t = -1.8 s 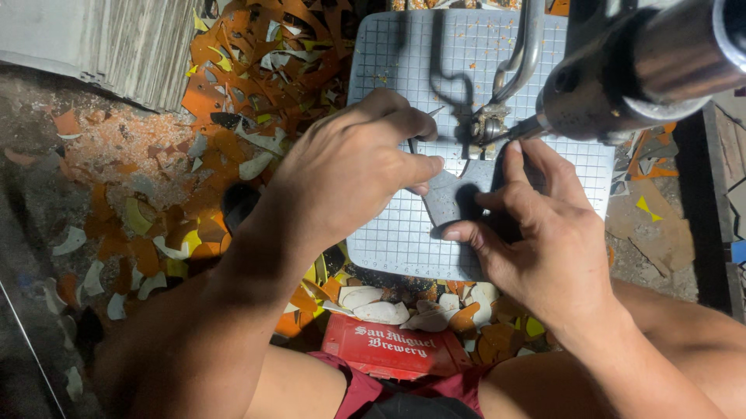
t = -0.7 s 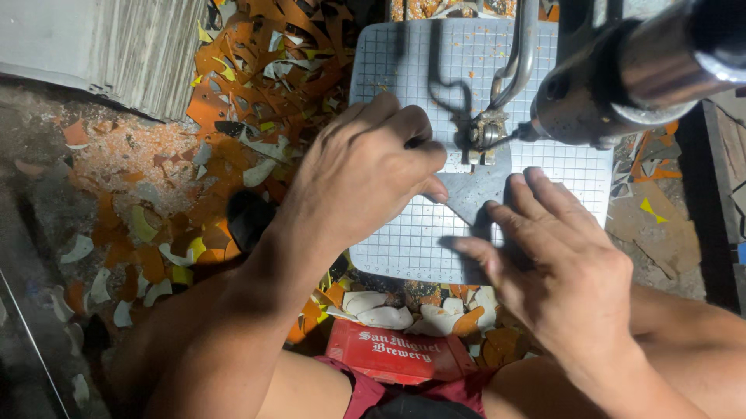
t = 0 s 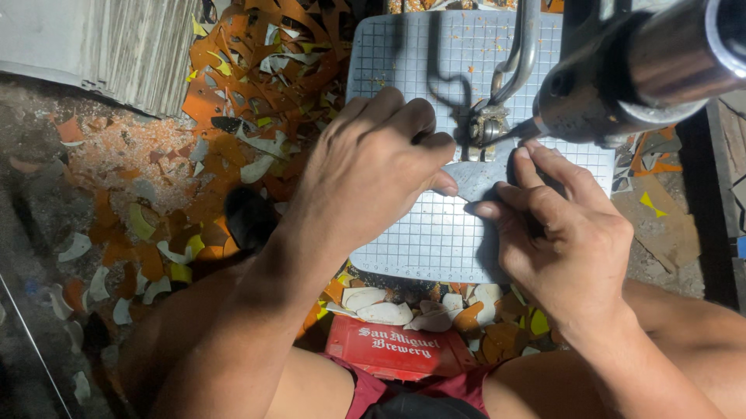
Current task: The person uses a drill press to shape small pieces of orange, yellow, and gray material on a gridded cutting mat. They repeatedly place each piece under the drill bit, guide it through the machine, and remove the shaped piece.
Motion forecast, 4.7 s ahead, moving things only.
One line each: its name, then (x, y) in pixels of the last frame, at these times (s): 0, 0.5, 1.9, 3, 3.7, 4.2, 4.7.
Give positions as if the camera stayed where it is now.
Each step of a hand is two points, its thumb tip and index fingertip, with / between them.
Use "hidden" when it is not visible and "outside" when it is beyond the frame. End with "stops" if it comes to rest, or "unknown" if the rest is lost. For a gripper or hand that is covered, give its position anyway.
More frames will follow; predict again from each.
gray curved piece of material: (478, 178) (481, 171) (481, 161) (465, 88) (504, 77) (539, 219) (498, 357)
left hand: (454, 188)/(437, 156) (468, 190)/(443, 162) (431, 153)/(446, 158) (431, 146)/(446, 147) (326, 20)/outside (307, 137)/(288, 127) (188, 186)/(174, 172)
right hand: (490, 204)/(508, 177) (506, 186)/(518, 167) (518, 167)/(525, 154) (521, 128)/(528, 92) (566, 153)/(564, 131) (571, 259)/(594, 227) (526, 335)/(507, 303)

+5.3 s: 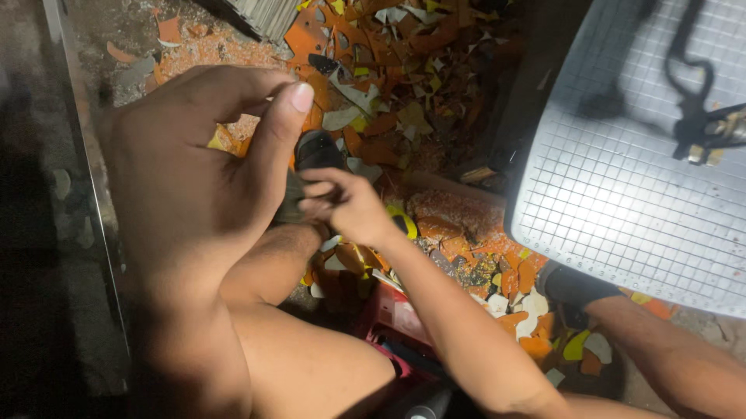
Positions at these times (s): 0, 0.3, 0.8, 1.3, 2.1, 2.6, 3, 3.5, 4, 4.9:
brownish-gray piece of material with a hole: hidden hidden hidden hidden hidden (652, 377) (651, 212) (661, 206) (666, 185) (664, 176)
left hand: (284, 96)/(283, 96) (274, 110)/(264, 101) (417, 113)/(401, 107) (564, 126)/(536, 115) (524, 130)/(507, 111) (592, 150)/(576, 135) (610, 264)/(624, 213) (624, 259)/(636, 198) (632, 238)/(639, 174) (612, 213)/(628, 170)
right hand: (313, 211)/(306, 182) (400, 253)/(399, 241) (433, 279)/(445, 257) (519, 324)/(496, 289) (520, 232)/(511, 215) (676, 376)/(679, 348) (642, 282)/(679, 236) (630, 263)/(670, 224) (630, 243)/(673, 205) (640, 231)/(674, 192)

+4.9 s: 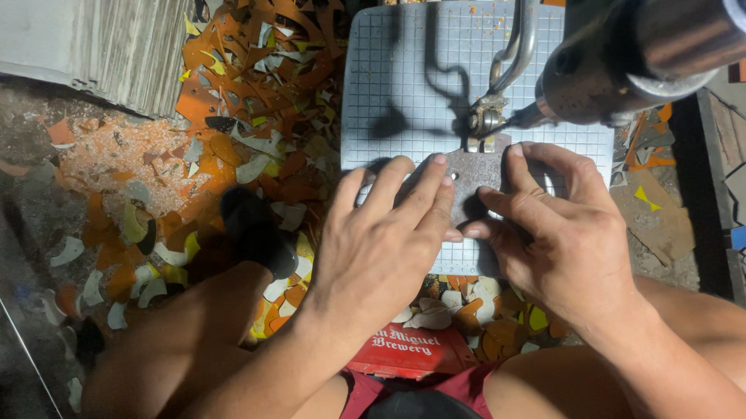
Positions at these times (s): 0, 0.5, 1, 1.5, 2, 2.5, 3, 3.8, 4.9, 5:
brownish-gray piece of material with a hole: (476, 178) (479, 177) (484, 176) (488, 174) (483, 172) (484, 168) (489, 163) (491, 147) (475, 85) (473, 82)
left hand: (435, 225)/(442, 180) (445, 223)/(448, 175) (462, 220)/(452, 175) (488, 215)/(462, 170) (467, 241)/(445, 162) (456, 237)/(449, 167) (468, 226)/(458, 157) (473, 206)/(457, 141) (456, 170)/(452, 129) (455, 169)/(451, 127)
right hand: (480, 230)/(488, 190) (506, 222)/(491, 182) (506, 217)/(495, 172) (519, 208)/(506, 172) (484, 229)/(508, 197) (480, 205)/(508, 188) (492, 194)/(518, 165) (517, 172)/(524, 139) (508, 136)/(521, 80) (509, 136)/(524, 81)

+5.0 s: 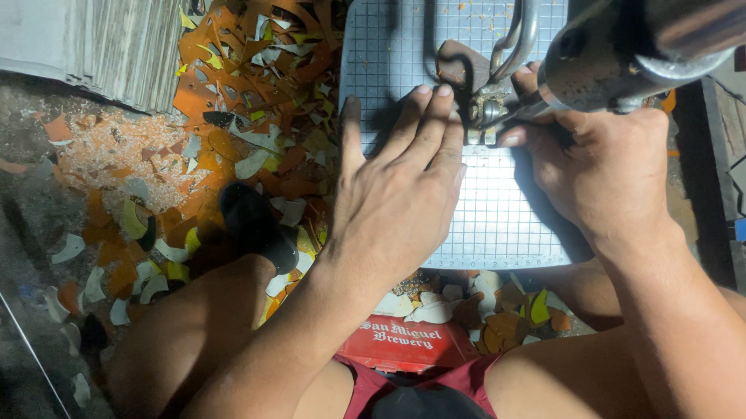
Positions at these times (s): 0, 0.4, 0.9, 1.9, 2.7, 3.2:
brownish-gray piece of material with a hole: (471, 77) (468, 74) (479, 44) (564, 163) hidden hidden
left hand: (454, 163)/(449, 122) (444, 161)/(448, 117) (437, 150)/(450, 110) (305, 113)/(296, 78) (26, 203)/(12, 183) outside
right hand: (506, 131)/(521, 76) (514, 120)/(525, 82) (520, 88)/(518, 65) (598, 203)/(618, 129) (486, 343)/(474, 311) (304, 378)/(297, 315)

